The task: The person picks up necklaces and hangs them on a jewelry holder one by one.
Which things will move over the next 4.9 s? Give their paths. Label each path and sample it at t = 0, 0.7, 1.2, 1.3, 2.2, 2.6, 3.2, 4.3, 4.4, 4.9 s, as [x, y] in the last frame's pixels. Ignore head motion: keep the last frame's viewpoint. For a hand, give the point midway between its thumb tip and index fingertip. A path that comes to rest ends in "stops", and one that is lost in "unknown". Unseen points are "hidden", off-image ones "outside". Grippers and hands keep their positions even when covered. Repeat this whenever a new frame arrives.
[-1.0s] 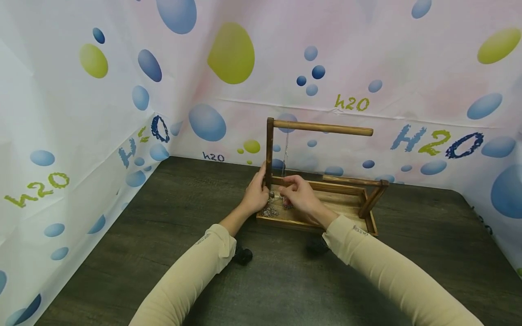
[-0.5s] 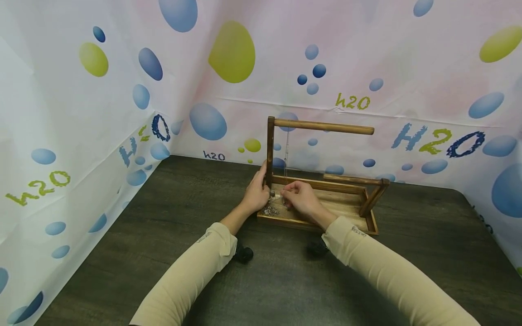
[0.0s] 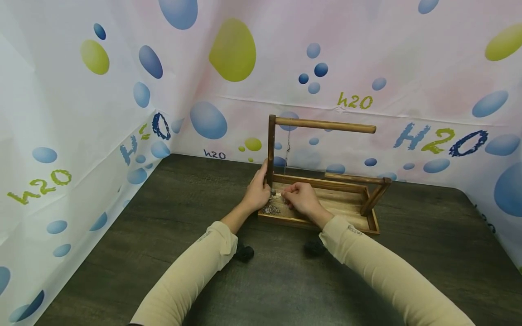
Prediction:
right hand: [283, 194] [282, 198] [282, 199] [282, 200] [283, 198] [284, 197] [283, 192] [286, 182] [287, 181] [286, 175]

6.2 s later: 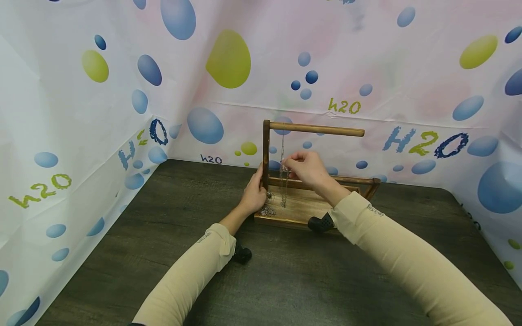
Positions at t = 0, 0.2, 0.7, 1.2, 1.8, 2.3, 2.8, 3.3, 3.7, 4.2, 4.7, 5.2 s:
silver chain necklace with small charms: [284, 184] [284, 181] [286, 175] [291, 172] [295, 164] [299, 162] [307, 164] [316, 166] [322, 165] [329, 165] [340, 165] [348, 165]
right hand: [284, 162] [284, 159] [288, 152] [292, 146] [297, 138] [301, 137] [310, 138] [320, 140] [327, 143] [334, 144] [345, 145] [356, 145]

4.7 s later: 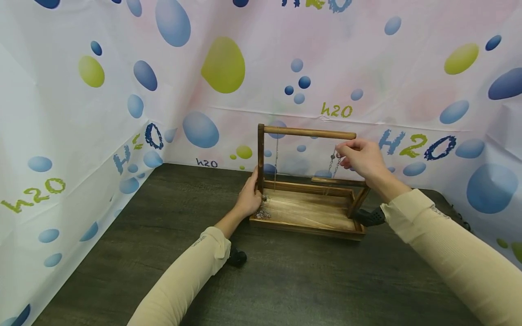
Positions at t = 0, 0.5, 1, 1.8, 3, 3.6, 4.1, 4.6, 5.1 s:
silver chain necklace with small charms: [333, 167] [341, 167] [347, 165] [361, 161] [351, 154] [347, 153] [343, 155] [331, 154] [334, 155]
right hand: [338, 148] [348, 147] [354, 143] [370, 137] [359, 129] [353, 128] [348, 129] [340, 130] [336, 130]

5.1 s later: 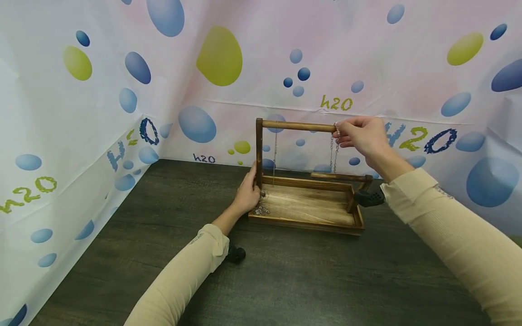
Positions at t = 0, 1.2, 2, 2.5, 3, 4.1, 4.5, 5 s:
silver chain necklace with small charms: [334, 150] [317, 153] [309, 152] [300, 153] [299, 152] [291, 153] stops
right hand: [336, 125] [324, 126] [312, 127] [306, 127] [299, 129] [292, 138] stops

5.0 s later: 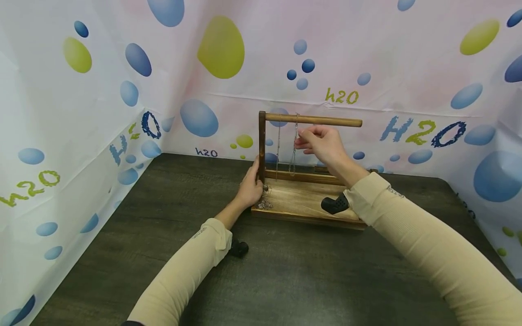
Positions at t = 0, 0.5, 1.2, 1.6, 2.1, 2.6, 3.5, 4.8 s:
right hand: [298, 133] [297, 137] [282, 149] [271, 167] [262, 193] [261, 203] [265, 205] [265, 193]

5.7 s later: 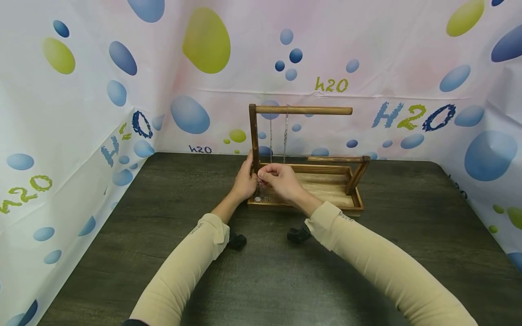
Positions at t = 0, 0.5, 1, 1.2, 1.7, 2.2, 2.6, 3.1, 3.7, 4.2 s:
silver chain necklace with round pendant: [260, 192] [259, 189] [260, 184] [260, 183] [261, 177] [263, 173] [265, 168] [266, 162] [269, 157] [270, 155]
right hand: [259, 174] [257, 168] [256, 159] [257, 155] [259, 146] [260, 137] [261, 131] [262, 123] [266, 115] [267, 112]

